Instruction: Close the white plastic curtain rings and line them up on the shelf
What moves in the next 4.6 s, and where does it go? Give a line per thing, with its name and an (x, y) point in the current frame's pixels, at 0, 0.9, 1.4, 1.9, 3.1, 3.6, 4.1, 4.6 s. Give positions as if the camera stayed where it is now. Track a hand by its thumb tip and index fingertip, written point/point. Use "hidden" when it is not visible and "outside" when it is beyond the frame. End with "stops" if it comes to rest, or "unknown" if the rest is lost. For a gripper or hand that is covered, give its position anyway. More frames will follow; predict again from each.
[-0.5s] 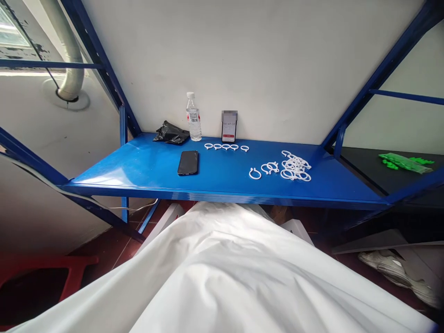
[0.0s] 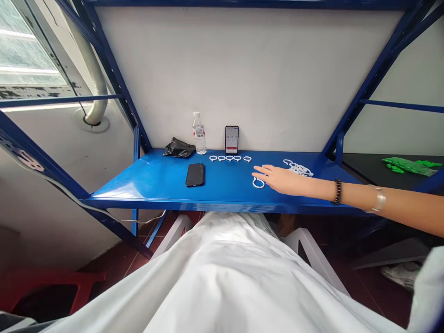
white plastic curtain ring: (258, 183) (239, 158) (238, 163) (241, 170) stops
right hand: (267, 180)/(252, 176) (237, 156)/(238, 159) (240, 161)/(240, 164) (241, 166)/(240, 171) (238, 168)/(241, 170) (235, 165)/(238, 165) stops

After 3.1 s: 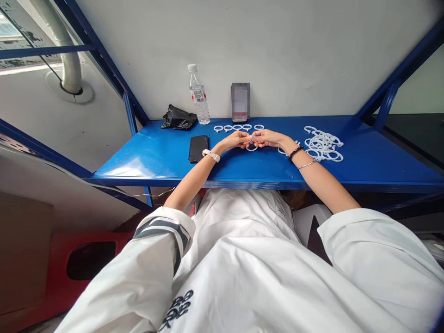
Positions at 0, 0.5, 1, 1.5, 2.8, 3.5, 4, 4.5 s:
white plastic curtain ring: (251, 144) (251, 142) (252, 143) (252, 142) (253, 160) (253, 170) stops
left hand: (258, 137)/(248, 144) (255, 135)/(251, 140) (256, 136)/(252, 142) (257, 135)/(251, 142) (255, 156)/(255, 157) (253, 162)/(253, 166) (250, 167)/(250, 161) (248, 172)/(253, 164)
right hand: (249, 140)/(252, 141) (246, 135)/(249, 135) (244, 137)/(247, 138) (244, 137)/(248, 137) (248, 164)/(249, 153) (250, 172)/(252, 172) (247, 176)/(251, 165) (250, 174)/(253, 164)

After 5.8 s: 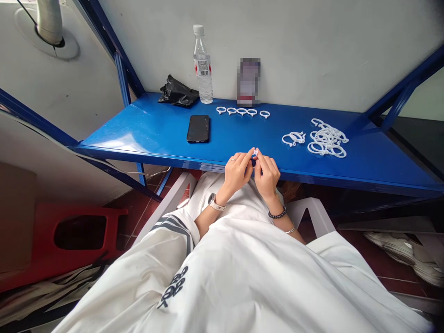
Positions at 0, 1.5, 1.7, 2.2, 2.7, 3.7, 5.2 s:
right hand: (258, 160)/(251, 149) (249, 165)/(252, 149) stops

